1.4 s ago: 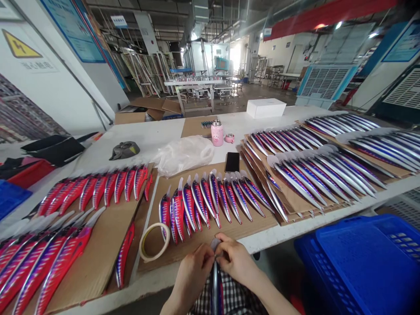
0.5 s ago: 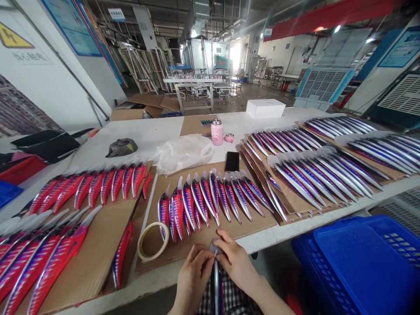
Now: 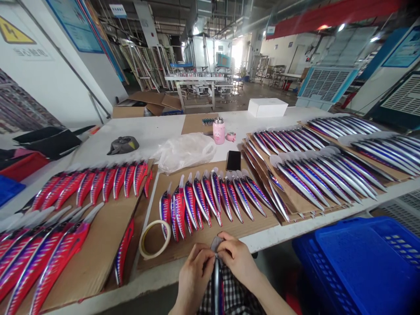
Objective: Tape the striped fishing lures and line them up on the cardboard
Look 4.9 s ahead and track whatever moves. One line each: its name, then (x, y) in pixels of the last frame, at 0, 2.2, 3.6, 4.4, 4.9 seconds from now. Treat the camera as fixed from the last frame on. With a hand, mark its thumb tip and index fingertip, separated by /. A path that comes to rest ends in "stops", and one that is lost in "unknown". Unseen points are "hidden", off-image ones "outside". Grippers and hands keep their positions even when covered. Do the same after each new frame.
roll of masking tape: (155, 240) (152, 267) (189, 270) (149, 250) (150, 252)
red and purple striped fishing lure: (218, 280) (224, 194) stops
red and purple striped fishing lure: (62, 256) (62, 256) (62, 256) (66, 247) (129, 252)
left hand: (211, 255)/(214, 262) (128, 313)/(128, 287) (182, 274)/(186, 282) (47, 265)/(34, 249) (124, 268)/(103, 249)
right hand: (223, 251)/(217, 258) (157, 279)/(160, 283) (199, 266)/(195, 275) (147, 272)/(141, 276) (211, 256)/(200, 247)

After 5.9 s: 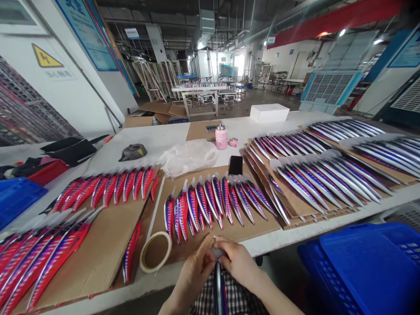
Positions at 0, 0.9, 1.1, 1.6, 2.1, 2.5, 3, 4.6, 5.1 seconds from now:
red and purple striped fishing lure: (219, 284) (218, 284) (218, 283) (218, 283) (218, 283) (218, 282) (217, 283) (240, 198) (232, 199)
left hand: (210, 262)/(214, 235) (212, 260)/(215, 259) (212, 258)/(213, 264) (208, 257)/(215, 255) (209, 261)/(211, 257) (212, 258)/(215, 262) (210, 259)/(213, 264) unknown
right hand: (224, 258)/(212, 251) (223, 255)/(217, 262) (224, 256)/(217, 262) (224, 257)/(217, 261) (224, 257)/(217, 263) (223, 257)/(215, 252) (222, 258)/(217, 263) (244, 212)/(239, 193) (187, 234)/(176, 235)

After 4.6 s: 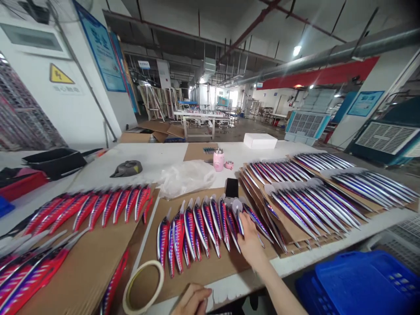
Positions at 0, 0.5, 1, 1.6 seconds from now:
roll of masking tape: (144, 288) (144, 288) (157, 298) (207, 282)
right hand: (243, 237)/(238, 217) (187, 262)/(175, 263) outside (203, 303)/(193, 299)

